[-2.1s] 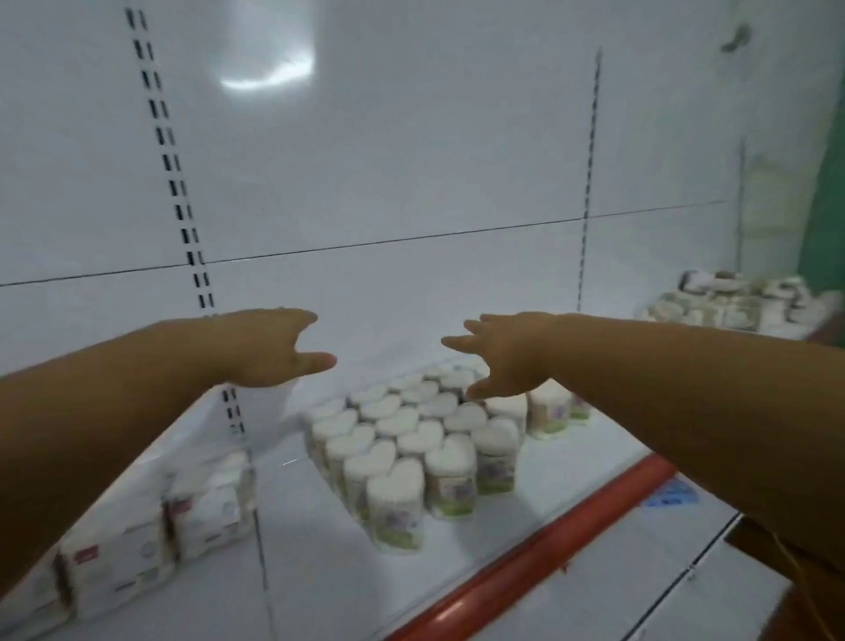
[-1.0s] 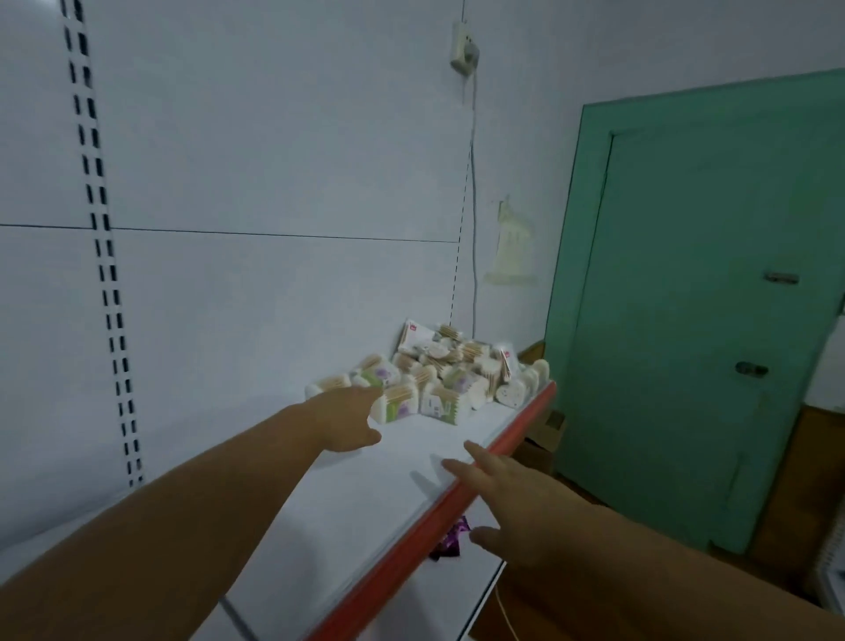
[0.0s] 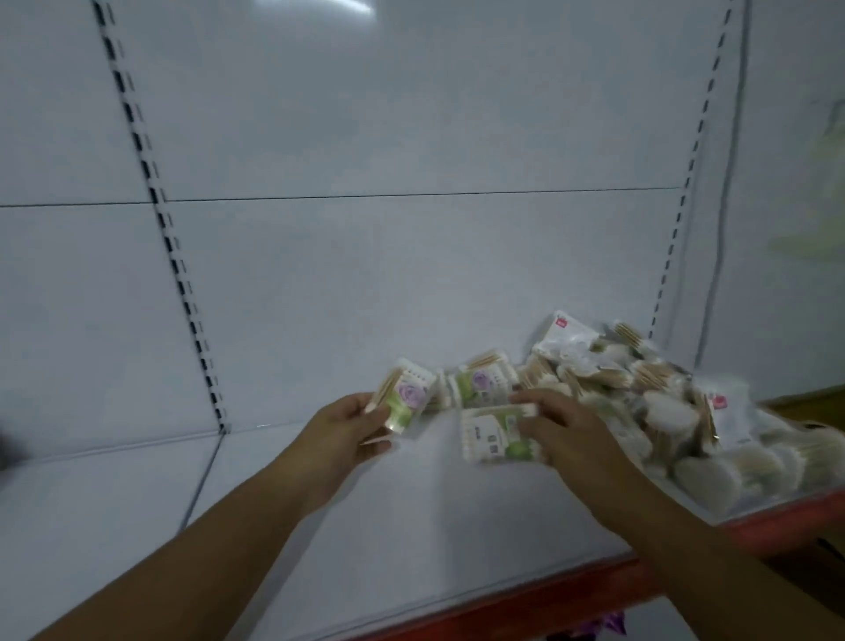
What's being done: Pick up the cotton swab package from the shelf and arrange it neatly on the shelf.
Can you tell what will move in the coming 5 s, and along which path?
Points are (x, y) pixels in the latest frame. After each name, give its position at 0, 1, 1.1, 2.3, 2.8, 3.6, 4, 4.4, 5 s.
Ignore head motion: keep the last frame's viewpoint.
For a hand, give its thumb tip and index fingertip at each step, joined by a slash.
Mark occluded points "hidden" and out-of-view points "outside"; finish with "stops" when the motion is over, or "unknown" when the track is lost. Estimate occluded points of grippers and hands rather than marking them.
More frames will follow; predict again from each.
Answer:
heart-shaped cotton swab tub: (401, 397) outside outside outside hidden hidden hidden hidden hidden
heart-shaped cotton swab tub: (499, 434) outside outside outside hidden hidden hidden hidden hidden
heart-shaped cotton swab tub: hidden hidden hidden hidden (609, 442) (609, 442) (609, 442) (577, 434) (466, 571)
heart-shaped cotton swab tub: (669, 426) (669, 426) (669, 426) (669, 426) (669, 426) (669, 426) (669, 426) (647, 437) (591, 447)
left hand: (383, 409)/(397, 406) outside outside outside outside (580, 521)/(597, 443) (574, 451)/(649, 416) (589, 474)/(588, 414) (445, 524)/(440, 491)
right hand: (514, 418)/(504, 401) outside outside outside outside (695, 551)/(687, 491) (688, 454)/(657, 401) (655, 416)/(618, 377) (568, 466)/(570, 427)

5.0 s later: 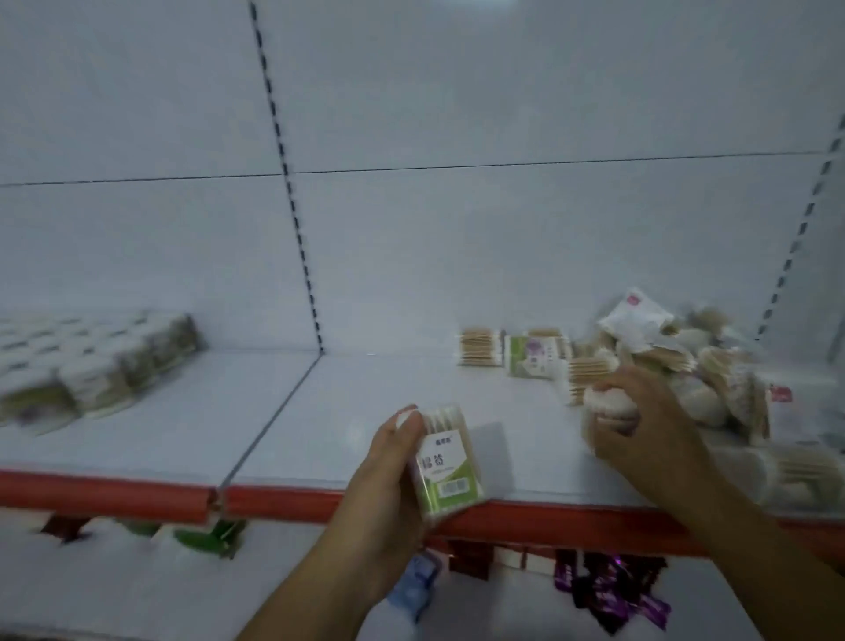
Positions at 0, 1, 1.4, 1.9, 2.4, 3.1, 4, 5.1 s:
heart-shaped cotton swab tub: (442, 463) outside outside outside outside outside outside hidden
heart-shaped cotton swab tub: (610, 414) outside (61, 403) (52, 411) (52, 411) (52, 411) (52, 411) hidden
left hand: (424, 417)/(444, 409) outside outside outside outside outside outside (383, 449)/(422, 401)
right hand: (579, 424)/(586, 388) outside (20, 409)/(56, 368) outside outside outside outside (385, 598)/(426, 524)

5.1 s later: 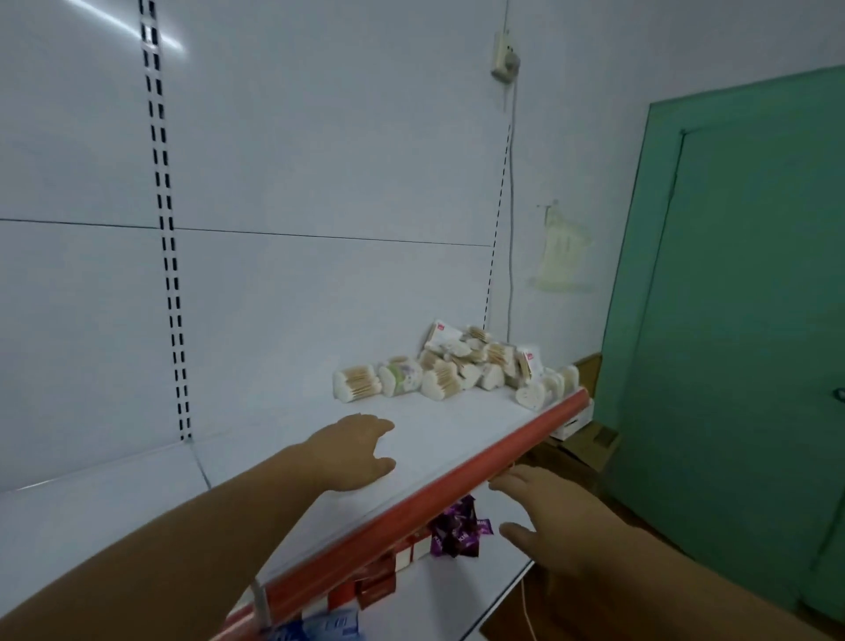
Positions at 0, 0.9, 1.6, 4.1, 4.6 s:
heart-shaped cotton swab tub: (399, 378) (384, 342) (369, 350) hidden hidden
heart-shaped cotton swab tub: (357, 383) hidden (375, 393) hidden hidden
left hand: (398, 457)/(395, 417) (391, 362)/(371, 343) (380, 351)/(371, 356) unknown
right hand: (490, 518)/(474, 472) (451, 397)/(425, 377) (380, 412)/(369, 378) unknown

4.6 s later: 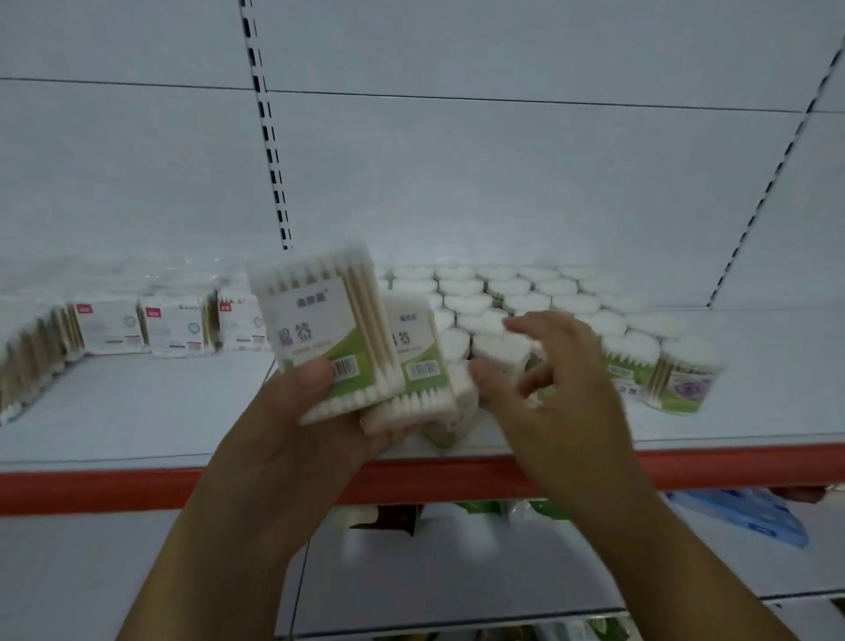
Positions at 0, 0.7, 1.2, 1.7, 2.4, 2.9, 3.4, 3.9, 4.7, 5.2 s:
heart-shaped cotton swab tub: hidden (524, 339) (443, 313) (458, 326) (678, 358) (630, 385) (606, 387) hidden hidden hidden
heart-shaped cotton swab tub: hidden (579, 377) (533, 387) (513, 391) (529, 393) stops
right hand: (465, 371)/(481, 332) (541, 437)/(553, 337) (522, 429)/(540, 353) (515, 431)/(516, 358) (652, 383)/(673, 316) (589, 411)/(622, 358) (574, 415)/(598, 367) outside outside outside

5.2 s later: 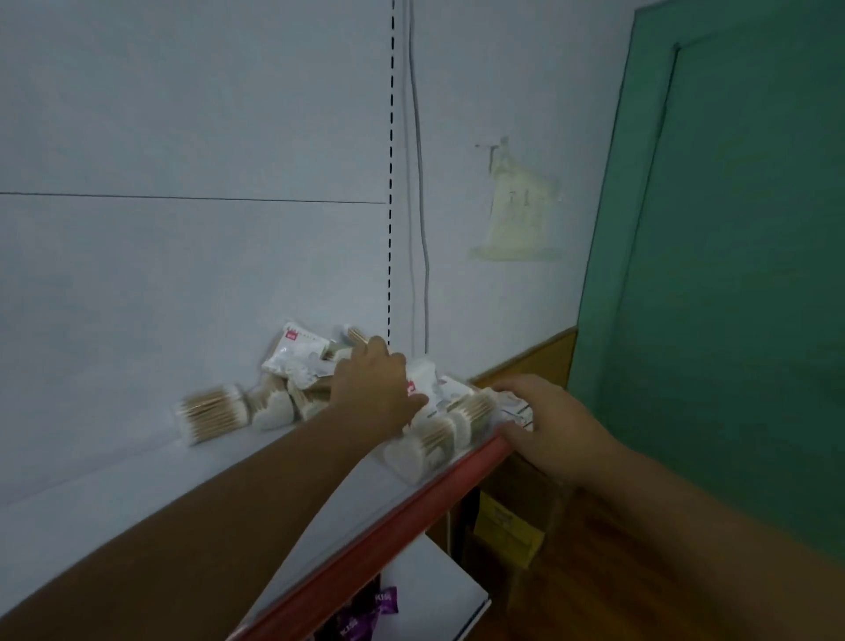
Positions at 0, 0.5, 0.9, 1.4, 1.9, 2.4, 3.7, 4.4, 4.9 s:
flat cotton swab bag with red logo: (419, 383) (326, 356) (313, 378) (329, 394) (265, 380) (235, 388) hidden hidden hidden
flat cotton swab bag with red logo: hidden (413, 370) (403, 374) (390, 362) (316, 384) (291, 379) hidden hidden hidden
flat cotton swab bag with red logo: hidden (383, 387) (383, 387) (383, 387) (383, 387) (385, 363) hidden hidden hidden
left hand: (425, 391)/(398, 363) (307, 365)/(277, 331) (290, 375)/(299, 361) (324, 397)/(329, 379) (314, 394)/(288, 367) (286, 392)/(259, 368) unknown
right hand: (491, 417)/(483, 387) (429, 357)/(421, 339) (401, 399)/(391, 364) (398, 372)/(393, 355) (369, 329)/(349, 315) (391, 354)/(397, 353) unknown

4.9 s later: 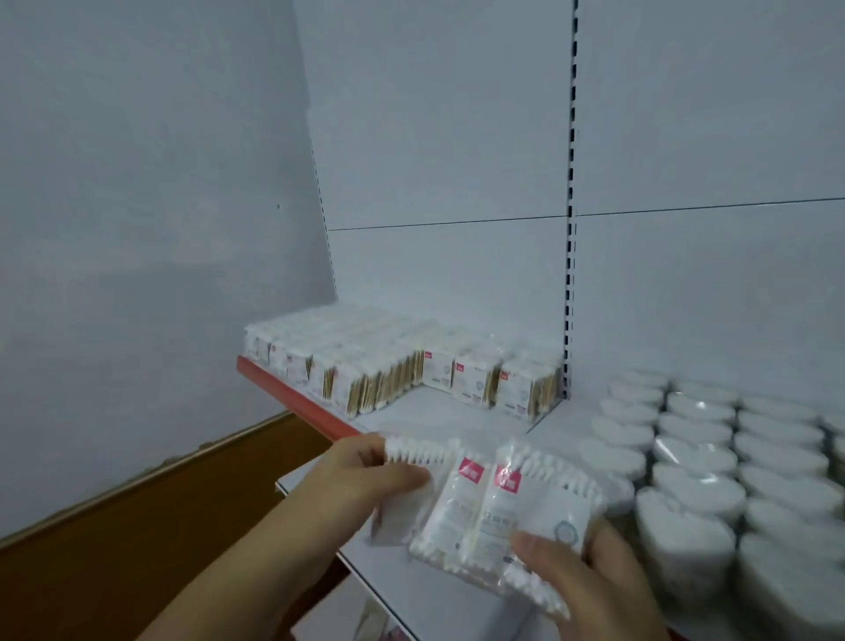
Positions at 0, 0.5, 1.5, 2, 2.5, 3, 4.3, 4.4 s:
flat cotton swab bag with red logo: (409, 486) (420, 351) (411, 371) (411, 371) (411, 371) (411, 371) hidden hidden
flat cotton swab bag with red logo: (459, 513) (425, 392) (422, 350) (445, 378) (447, 380) (436, 378) hidden hidden
flat cotton swab bag with red logo: (541, 522) (475, 409) (493, 352) (502, 389) (501, 391) (478, 385) hidden hidden
left hand: (434, 481)/(437, 461) (425, 349)/(421, 329) (444, 351)/(455, 333) (461, 381)/(464, 364) (459, 378)/(458, 364) (517, 335)/(531, 315) unknown
right hand: (482, 562)/(496, 530) (434, 408)/(442, 384) (481, 360)/(487, 353) (501, 399)/(526, 366) (499, 395)/(526, 373) (561, 366)/(580, 314) unknown

